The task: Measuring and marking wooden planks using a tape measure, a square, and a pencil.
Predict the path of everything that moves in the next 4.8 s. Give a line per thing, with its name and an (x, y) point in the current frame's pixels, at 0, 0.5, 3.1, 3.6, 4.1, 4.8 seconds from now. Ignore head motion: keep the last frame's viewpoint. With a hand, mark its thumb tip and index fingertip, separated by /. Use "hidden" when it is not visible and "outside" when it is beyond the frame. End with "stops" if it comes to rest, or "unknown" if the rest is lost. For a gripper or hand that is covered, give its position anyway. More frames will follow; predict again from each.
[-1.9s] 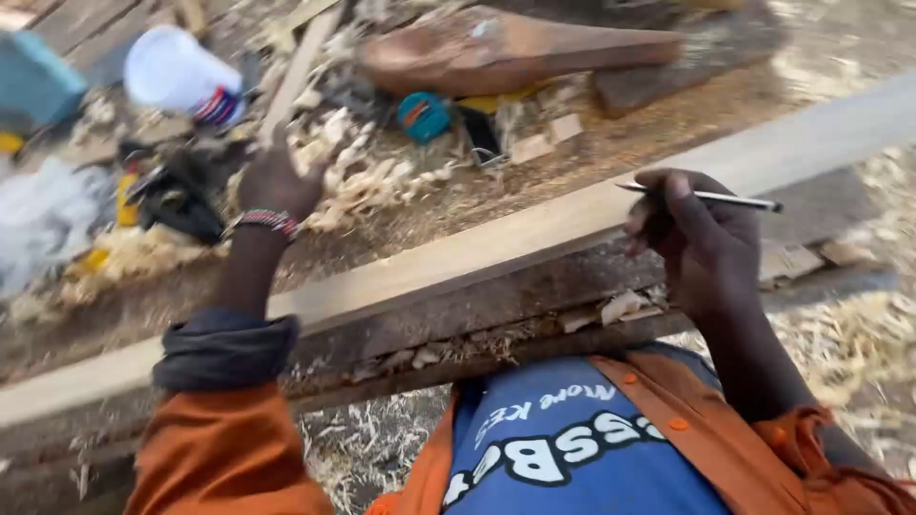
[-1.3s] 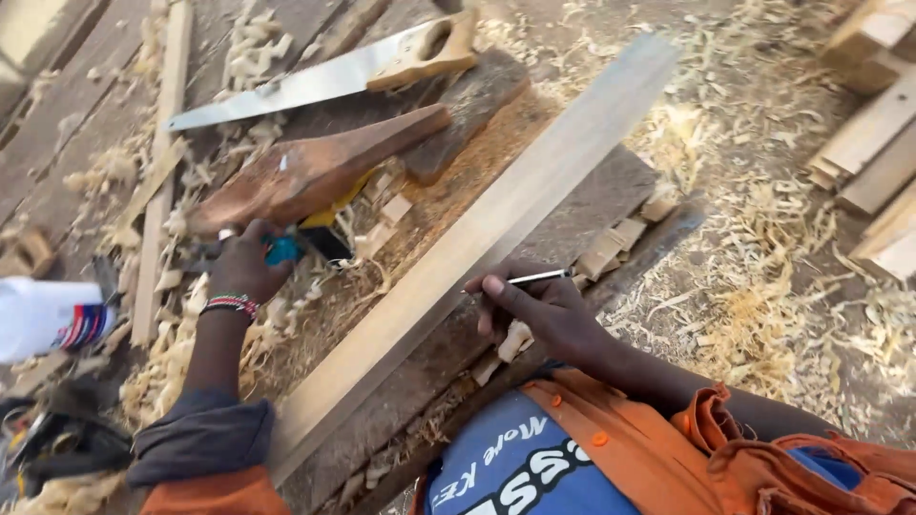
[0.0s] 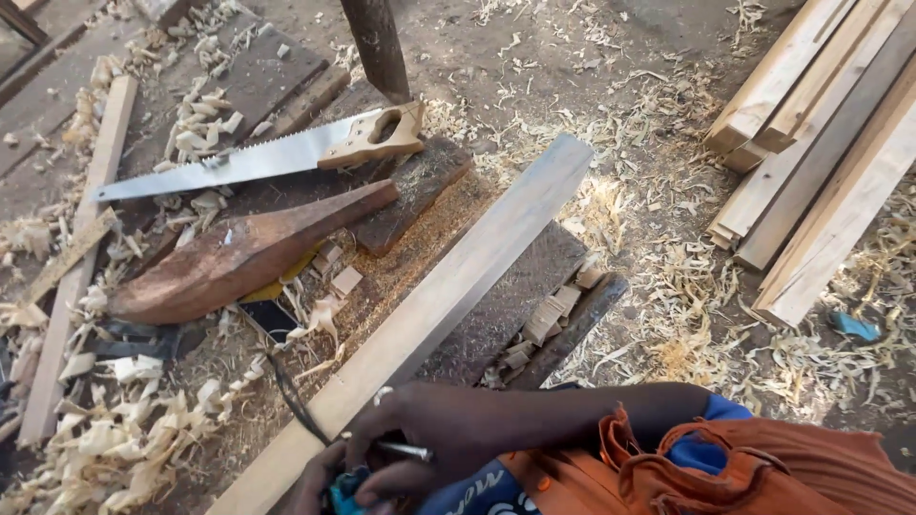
teal tape measure: (348, 495) (264, 493) hidden (268, 496) (281, 465) outside
pencil: (401, 449) hidden (623, 108) (625, 99) (587, 240) outside
left hand: (374, 477)/(357, 440) (248, 489)/(245, 489) unknown
right hand: (368, 494)/(353, 477) (504, 209)/(487, 210) (576, 136)/(574, 137) (588, 134)/(579, 136) (590, 242)/(591, 250) outside

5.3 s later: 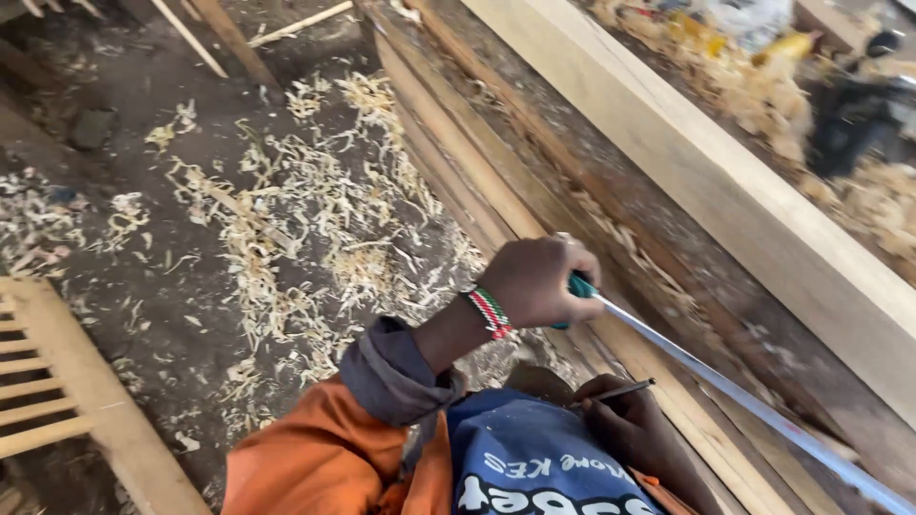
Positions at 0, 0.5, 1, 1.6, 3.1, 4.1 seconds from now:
teal tape measure: (575, 293) (494, 115) outside outside outside outside
pencil: (615, 392) hidden hidden outside outside outside
left hand: (600, 306)/(593, 289) (488, 86)/(488, 84) outside outside outside outside
right hand: (584, 401)/(578, 402) (455, 206)/(460, 201) (406, 30)/(408, 40) outside outside outside

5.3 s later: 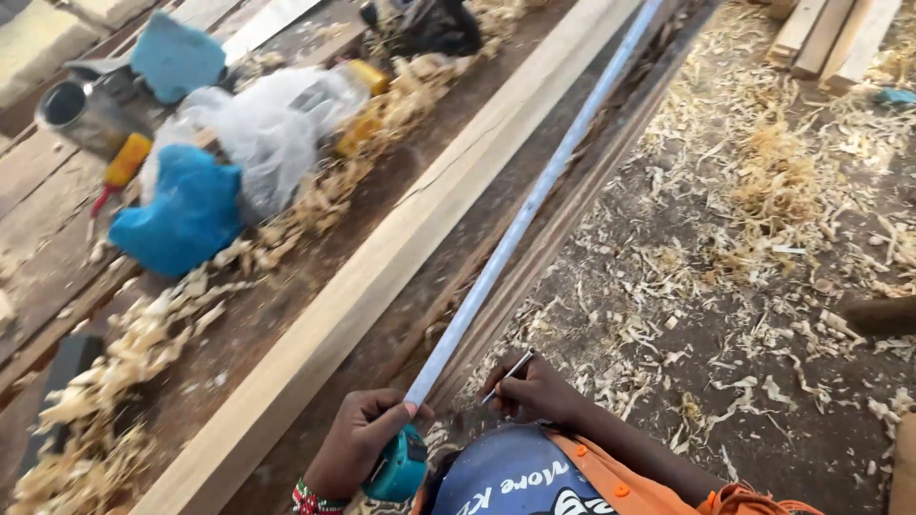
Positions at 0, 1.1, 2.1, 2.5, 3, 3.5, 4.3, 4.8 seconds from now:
teal tape measure: (398, 463) (582, 2) outside stops
pencil: (508, 376) (779, 228) (841, 12) outside outside outside outside outside
left hand: (415, 406)/(433, 421) outside outside outside outside outside outside outside
right hand: (500, 387)/(486, 394) (757, 226)/(741, 227) (819, 13)/(811, 22) outside outside outside outside outside

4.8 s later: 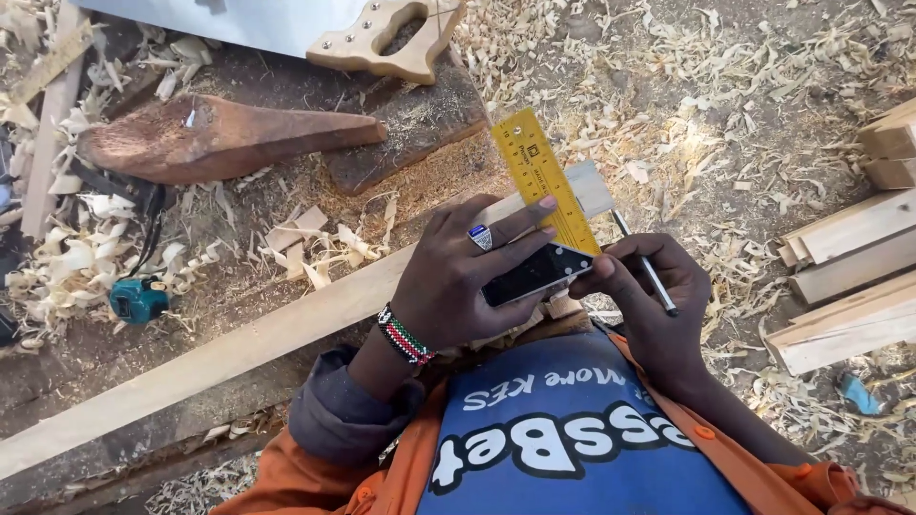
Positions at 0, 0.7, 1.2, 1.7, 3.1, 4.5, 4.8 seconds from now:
pencil: (643, 260) (639, 223) (605, 204) (698, 179) (601, 124) (682, 258) (680, 252)
try square with yellow blade: (548, 215) (548, 209) (548, 211) (546, 211) (409, 263) (577, 212) (577, 206)
long pale wooden plank: (279, 336) (279, 336) (279, 336) (279, 336) (271, 356) (315, 316) (315, 316)
left hand: (540, 291)/(553, 233) (538, 294)/(550, 232) (537, 296)/(546, 232) (534, 298)/(545, 234) (384, 322)/(380, 302) (576, 290)/(588, 208) (576, 284)/(589, 208)
right hand: (601, 259)/(607, 256) (608, 205)/(597, 200) (581, 189)/(575, 191) (643, 161)/(635, 173) (629, 99)/(596, 121) (637, 247)/(643, 253) (638, 247)/(645, 249)

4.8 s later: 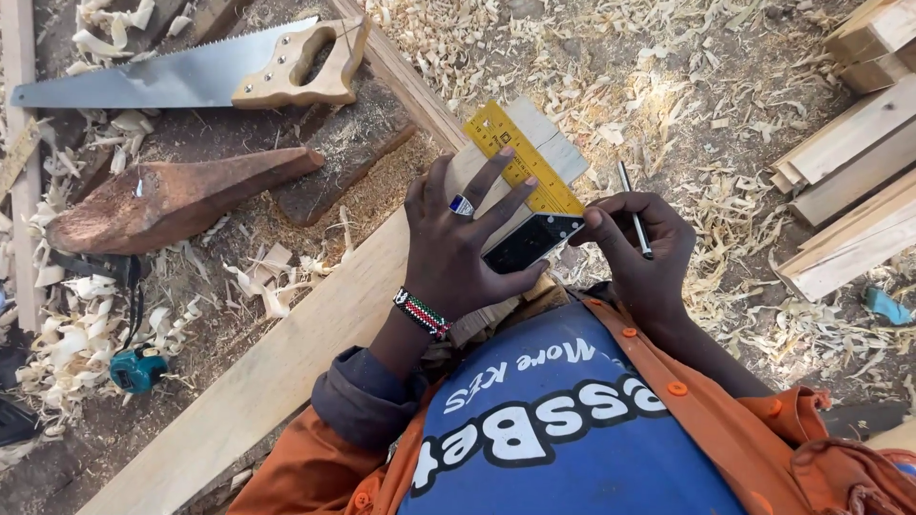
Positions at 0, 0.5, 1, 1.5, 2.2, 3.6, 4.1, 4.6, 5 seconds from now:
pencil: (634, 209) (634, 210) (649, 144) (576, 133) (565, 128) (579, 90) (562, 90) (542, 90) (525, 91)
try square with yellow blade: (528, 186) (529, 186) (531, 186) (528, 191) (530, 189) (326, 282) (196, 377) (167, 362) (78, 364)
long pale wooden plank: (308, 336) (308, 336) (308, 336) (308, 336) (308, 336) (308, 336) (326, 335) (292, 332) (304, 334)
left hand: (542, 262)/(532, 186) (542, 260)/(533, 179) (545, 264)/(532, 179) (545, 271)/(531, 182) (542, 271)/(530, 180) (313, 334)/(337, 323) (216, 415)/(202, 399) (187, 407)/(178, 395) (111, 424)/(90, 398)
right hand: (592, 213)/(601, 213) (594, 208)/(602, 210) (669, 151)/(642, 119) (543, 123)/(544, 138) (538, 125)/(538, 138) (554, 79)/(543, 79) (506, 78)/(524, 122) (493, 79)/(510, 113) (555, 138)/(521, 120)

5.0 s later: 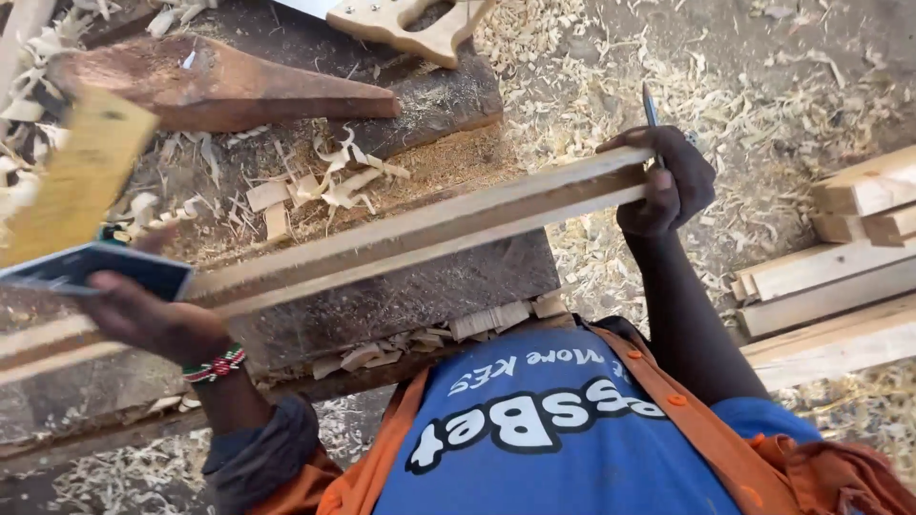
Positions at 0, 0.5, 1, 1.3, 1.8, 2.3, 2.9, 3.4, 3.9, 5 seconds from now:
pencil: (651, 117) (681, 196) (666, 193) (685, 210) (714, 182) (702, 181) (678, 218) (690, 247) (687, 188) (647, 197)
try square with yellow blade: (79, 207) (190, 324) (517, 176) (612, 187) (593, 187) (595, 185) (599, 194) (605, 203) (605, 206) (267, 193)
long pale wooden plank: (322, 266) (348, 316) (382, 292) (391, 238) (391, 238) (391, 238) (391, 238) (391, 238) (391, 238) (281, 327)
left hand: (99, 286)/(72, 250) (219, 369)/(188, 358) (485, 166)/(463, 193) (585, 178)/(570, 158) (583, 189)/(553, 180) (585, 188)/(562, 160) (588, 188)/(560, 175) (588, 188)/(557, 176) (590, 190)/(558, 178) (246, 195)/(187, 179)
right hand: (664, 170)/(629, 142) (663, 223)/(677, 187) (669, 209)/(657, 179) (699, 224)/(688, 195) (751, 187)/(713, 173) (729, 189)/(714, 184) (671, 203)/(661, 204) (674, 228)/(662, 232) (665, 177)/(661, 179) (625, 190)/(619, 173)

